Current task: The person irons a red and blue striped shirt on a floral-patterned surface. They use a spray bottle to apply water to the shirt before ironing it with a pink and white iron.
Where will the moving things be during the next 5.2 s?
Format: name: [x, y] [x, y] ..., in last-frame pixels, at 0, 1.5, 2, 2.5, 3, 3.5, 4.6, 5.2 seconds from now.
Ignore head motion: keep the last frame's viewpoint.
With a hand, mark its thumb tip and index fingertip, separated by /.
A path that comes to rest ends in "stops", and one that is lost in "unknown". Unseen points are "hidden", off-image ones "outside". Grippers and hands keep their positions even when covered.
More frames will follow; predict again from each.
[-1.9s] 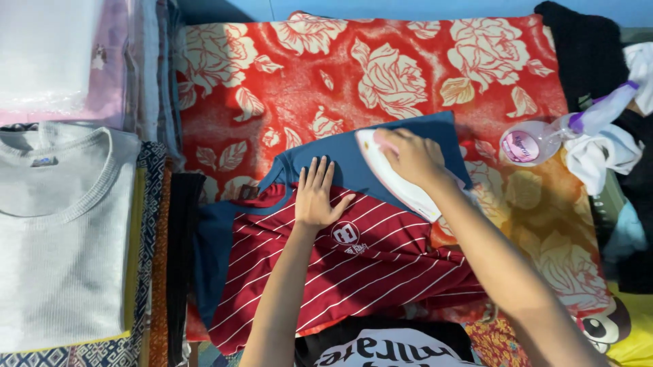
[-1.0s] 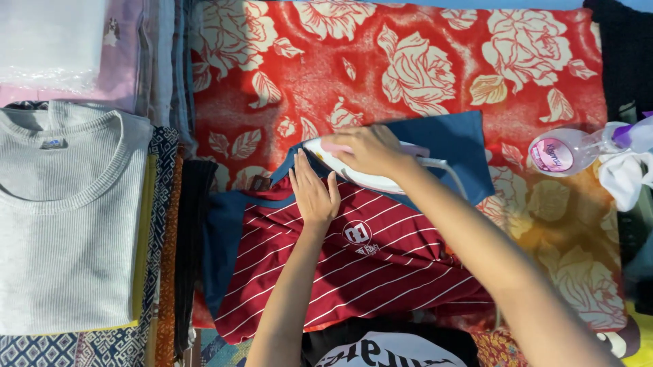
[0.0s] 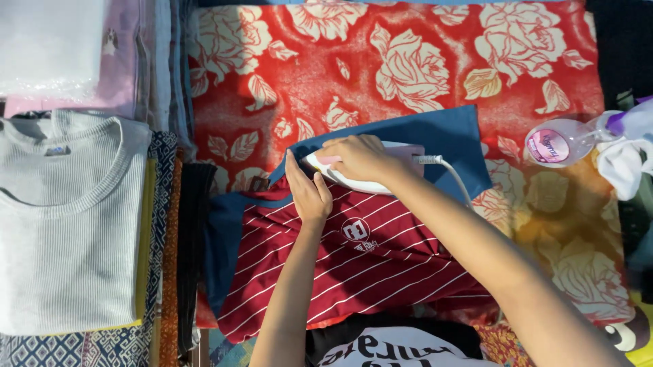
pink and white iron: [365, 166] [473, 161] [472, 167] [467, 186] [463, 190] [451, 185] [426, 115] [427, 117]
left hand: [315, 173]/[292, 153] [338, 171]/[324, 152] stops
right hand: [332, 163]/[320, 155] [467, 128]/[465, 122] [466, 131]/[468, 130] [459, 148]/[459, 147] [455, 152]/[455, 150] [445, 150]/[444, 137] [422, 83]/[424, 65] [419, 86]/[426, 65]

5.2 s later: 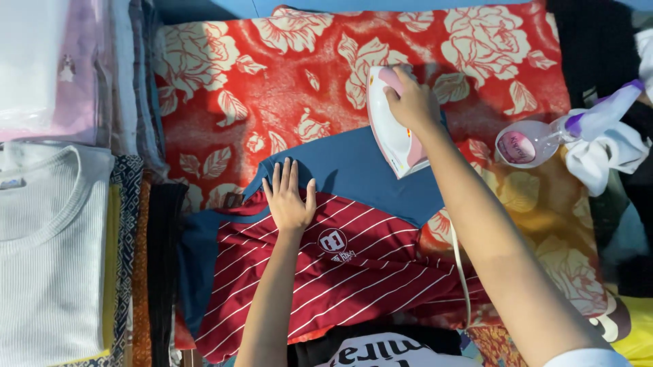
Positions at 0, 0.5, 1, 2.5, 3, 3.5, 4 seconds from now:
pink and white iron: [398, 120] [431, 191] [410, 170] [364, 182] [373, 188] [328, 169] [373, 178]
left hand: [313, 180]/[296, 161] [315, 180]/[296, 163] [315, 180]/[297, 163] [312, 184]/[275, 165] [306, 183]/[273, 165] [302, 184]/[272, 167] [281, 187]/[272, 189]
right hand: [387, 91]/[393, 69] [424, 167]/[429, 144] [398, 153]/[397, 128] [341, 177]/[330, 157] [353, 182]/[338, 162] [301, 165]/[291, 143] [354, 176]/[342, 154]

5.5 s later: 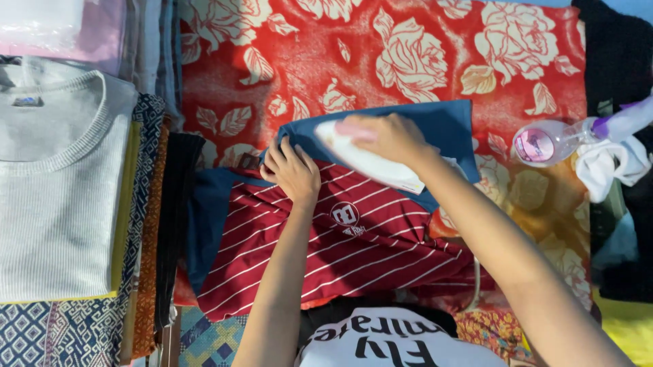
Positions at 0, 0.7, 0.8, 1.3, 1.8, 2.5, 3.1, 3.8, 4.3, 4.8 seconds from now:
pink and white iron: [374, 153] [446, 198] [447, 195] [429, 161] [401, 153] [379, 157] [391, 153] [479, 154] [473, 168] [464, 161]
left hand: [295, 150]/[287, 140] [312, 150]/[302, 137] [312, 150]/[302, 137] [313, 151]/[302, 136] [312, 150]/[301, 137] [303, 150]/[294, 134] [304, 153]/[297, 136] [303, 154]/[296, 135] stops
right hand: [348, 146]/[344, 122] [432, 186]/[429, 162] [434, 182]/[433, 159] [414, 143]/[415, 120] [386, 135]/[384, 114] [361, 142]/[354, 121] [366, 144]/[358, 121] [470, 127]/[477, 108] [452, 148]/[453, 127] [444, 140]/[449, 120]

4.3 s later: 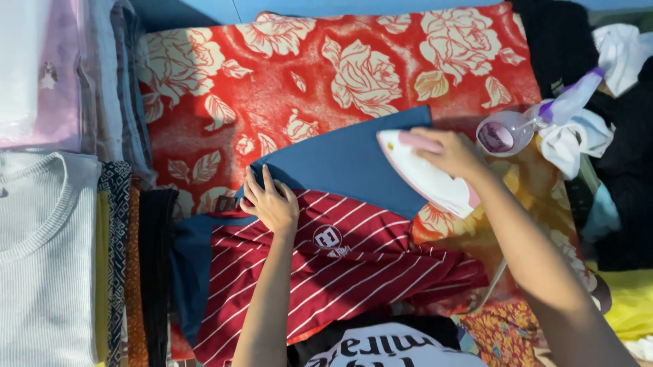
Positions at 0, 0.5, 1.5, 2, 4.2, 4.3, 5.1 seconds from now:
pink and white iron: [428, 170] [418, 165] [393, 159] [411, 176] [509, 200] stops
red and blue striped shirt: [317, 243] [317, 243] [317, 243] [317, 243] [303, 91] [338, 117] [312, 162]
left hand: [275, 184]/[265, 167] [274, 183]/[264, 166] [273, 182]/[263, 165] [274, 183]/[263, 166] [142, 95]/[86, 22] [232, 182]/[220, 154] [321, 269]/[305, 259]
right hand: [414, 151]/[412, 131] [406, 145]/[407, 124] [379, 145]/[375, 125] [399, 156]/[405, 135] outside [540, 50]/[529, 48] [432, 146]/[435, 146]

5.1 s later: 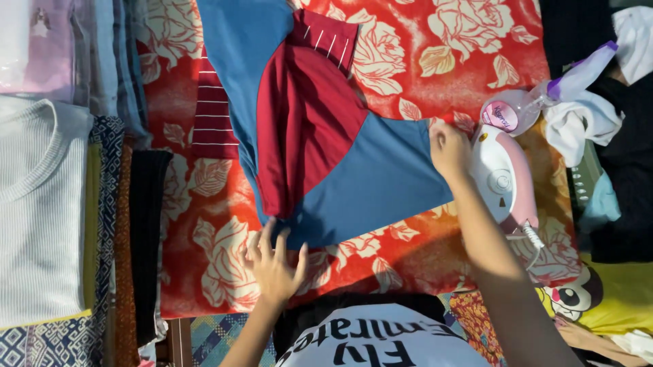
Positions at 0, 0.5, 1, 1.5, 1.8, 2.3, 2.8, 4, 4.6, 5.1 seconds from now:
pink and white iron: [502, 181] [502, 181] [502, 181] [498, 188] [518, 204] stops
clear spray bottle with purple nozzle: [538, 99] [538, 99] [538, 99] [538, 99] [538, 99] [533, 106] [535, 140] [397, 299] [483, 292] [482, 269]
left hand: [304, 244]/[289, 232] [382, 193]/[373, 159] [400, 192]/[389, 154] [425, 196]/[420, 161] [453, 204]/[448, 167] [446, 185]/[438, 148] [367, 165]/[346, 136] [275, 214]/[276, 226] [274, 217]/[277, 232] [272, 218]/[276, 228]
right hand: [432, 134]/[435, 134] [417, 117]/[429, 117] [421, 161]/[443, 159] [503, 189]/[516, 168] [532, 217]/[541, 190] [514, 106]/[584, 86] [531, 114]/[564, 109] [372, 285]/[370, 275] [457, 266]/[456, 261] [458, 248]/[453, 240]

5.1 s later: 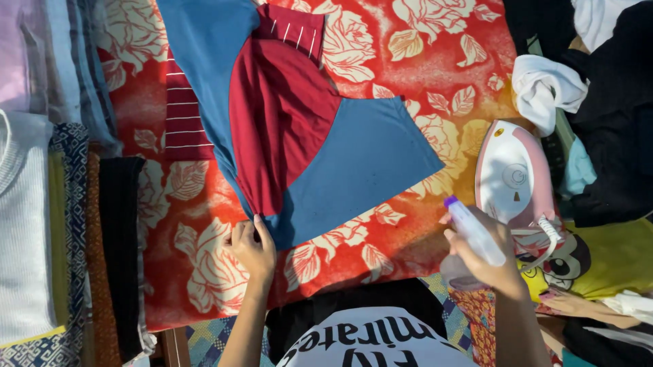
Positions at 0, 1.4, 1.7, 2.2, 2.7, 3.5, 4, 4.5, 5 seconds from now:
pink and white iron: [514, 176] [374, 183] [363, 154] [356, 149] [362, 167] [408, 154] [408, 156] [404, 152] [390, 146]
clear spray bottle with purple nozzle: [471, 248] [497, 77] stops
left hand: [257, 219]/[262, 228] [260, 215]/[265, 233] [260, 215]/[265, 233] [260, 217]/[264, 234] [317, 205]/[308, 193] [364, 196]/[348, 163] stops
right hand: [447, 229]/[441, 222] [375, 161]/[376, 134] [363, 131]/[367, 106] [355, 121]/[363, 94] [361, 142]/[363, 115] [403, 126]/[407, 110] [411, 129]/[411, 111] [407, 133]/[398, 120] [388, 127]/[382, 110]

